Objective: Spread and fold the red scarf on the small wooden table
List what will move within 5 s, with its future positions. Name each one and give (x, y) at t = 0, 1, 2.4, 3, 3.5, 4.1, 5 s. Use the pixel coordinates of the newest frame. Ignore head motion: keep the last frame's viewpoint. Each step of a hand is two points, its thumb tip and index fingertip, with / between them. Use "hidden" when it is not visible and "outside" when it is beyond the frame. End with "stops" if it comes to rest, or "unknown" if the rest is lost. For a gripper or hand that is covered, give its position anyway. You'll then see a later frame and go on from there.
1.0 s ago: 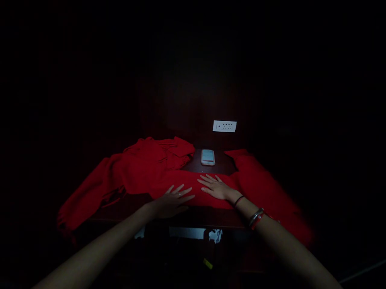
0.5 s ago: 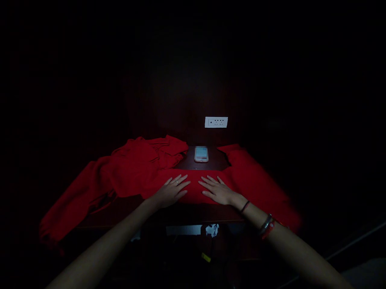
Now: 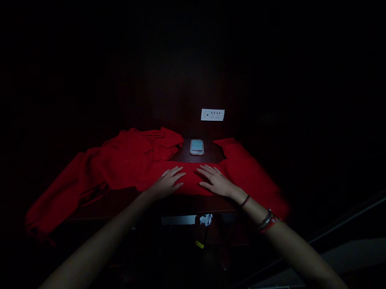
left hand: (182, 183)/(185, 174) (182, 177)/(182, 180) (191, 185)/(192, 185) (190, 188)/(189, 186) (187, 190)/(188, 189) (189, 196)/(194, 189) (180, 183)/(178, 171)
right hand: (201, 184)/(197, 172) (205, 184)/(206, 185) (208, 183)/(204, 186) (209, 185)/(206, 184) (209, 192)/(208, 192) (205, 186)/(198, 179) (198, 174)/(197, 165)

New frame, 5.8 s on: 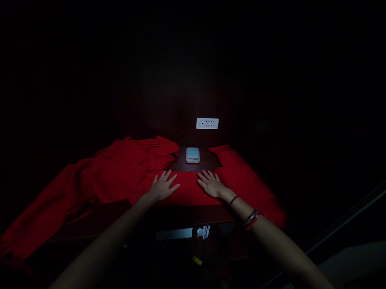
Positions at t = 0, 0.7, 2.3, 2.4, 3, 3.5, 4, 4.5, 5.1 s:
red fringed scarf: (188, 188) (180, 189) (170, 190) (168, 190) (170, 189) (167, 187) (168, 185) stops
left hand: (179, 186)/(177, 176) (173, 185)/(174, 177) (142, 170)/(139, 171) (144, 168)/(141, 169) (147, 172)/(145, 169) (146, 163)/(144, 166) (140, 160)/(138, 165) (139, 163)/(136, 165) (148, 164)/(147, 167)

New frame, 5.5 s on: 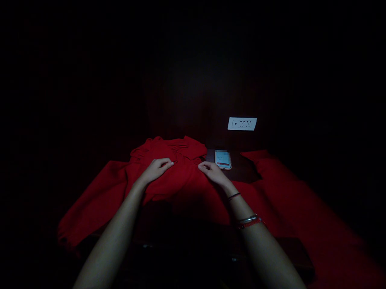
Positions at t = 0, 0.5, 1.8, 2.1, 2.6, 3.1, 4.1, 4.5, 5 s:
red fringed scarf: (197, 191) (200, 188) (206, 196) (207, 195) (209, 195) (209, 196) (204, 206) (208, 205) (224, 210)
left hand: (174, 164)/(171, 169) (169, 166)/(167, 171) (163, 204)/(187, 197) (172, 203)/(192, 197) (179, 201)/(194, 194) (176, 190)/(186, 184) (340, 211)/(350, 206) (332, 242)/(340, 233) (248, 188)/(240, 178)
right hand: (198, 167)/(197, 170) (207, 163)/(204, 155) (195, 169)/(191, 162) (200, 167)/(194, 161) (200, 167)/(196, 163) (202, 165)/(200, 163) (296, 167)/(287, 158) (298, 185)/(289, 175) (318, 211)/(320, 190)

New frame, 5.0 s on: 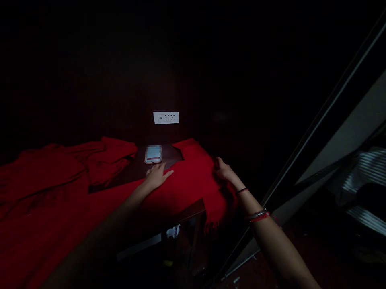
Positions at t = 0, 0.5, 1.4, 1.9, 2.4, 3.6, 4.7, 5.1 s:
red fringed scarf: (154, 199) (158, 179) (156, 184) (156, 181) (156, 181) (153, 169) (151, 193) (151, 194)
left hand: (172, 172)/(168, 166) (171, 152)/(168, 158) (128, 192)/(151, 180) (132, 190)/(144, 189) (134, 196)/(139, 196) (128, 165)/(124, 165) (125, 215)/(133, 216) (122, 216)/(120, 220)
right hand: (214, 171)/(215, 157) (219, 167)/(217, 163) (216, 176)/(212, 177) (215, 169)/(213, 169) (211, 176)/(206, 171) (211, 152)/(209, 153) (220, 184)/(216, 183) (220, 186)/(215, 183)

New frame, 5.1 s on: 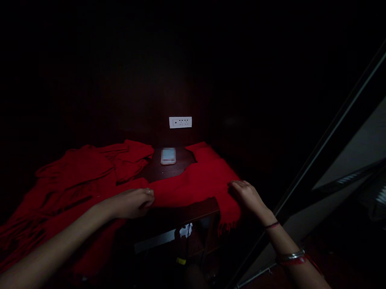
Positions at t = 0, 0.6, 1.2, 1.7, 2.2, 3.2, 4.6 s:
red fringed scarf: (169, 192) (171, 194) (174, 195) (167, 183) (162, 185) (173, 191) (149, 192)
left hand: (145, 209)/(144, 213) (184, 173)/(182, 174) (187, 176)/(186, 169) (160, 200)/(176, 196) (168, 202)/(172, 204) (168, 178)/(171, 170) (76, 177)/(75, 183)
right hand: (233, 188)/(228, 185) (232, 189)/(229, 188) (232, 189)/(229, 188) (229, 186)/(225, 185) (228, 185)/(226, 184) (195, 168)/(194, 167) (162, 201)/(160, 201)

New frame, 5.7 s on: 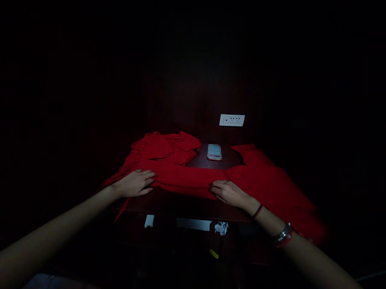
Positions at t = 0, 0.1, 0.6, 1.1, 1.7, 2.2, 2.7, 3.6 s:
red fringed scarf: (196, 180) (196, 179) (196, 176) (196, 175) (194, 177) (194, 166) (194, 170) (193, 174)
left hand: (151, 186)/(155, 182) (148, 186)/(154, 181) (145, 176)/(156, 176) (150, 180)/(155, 178) (152, 175)/(151, 178) (153, 150)/(152, 152) (145, 155)/(154, 156) (132, 155)/(138, 154)
right hand: (214, 194)/(211, 193) (212, 197)/(211, 194) (215, 187)/(213, 189) (217, 179)/(215, 182) (225, 169)/(223, 170) (226, 170)/(223, 171) (228, 173)/(221, 175) (222, 173)/(221, 175)

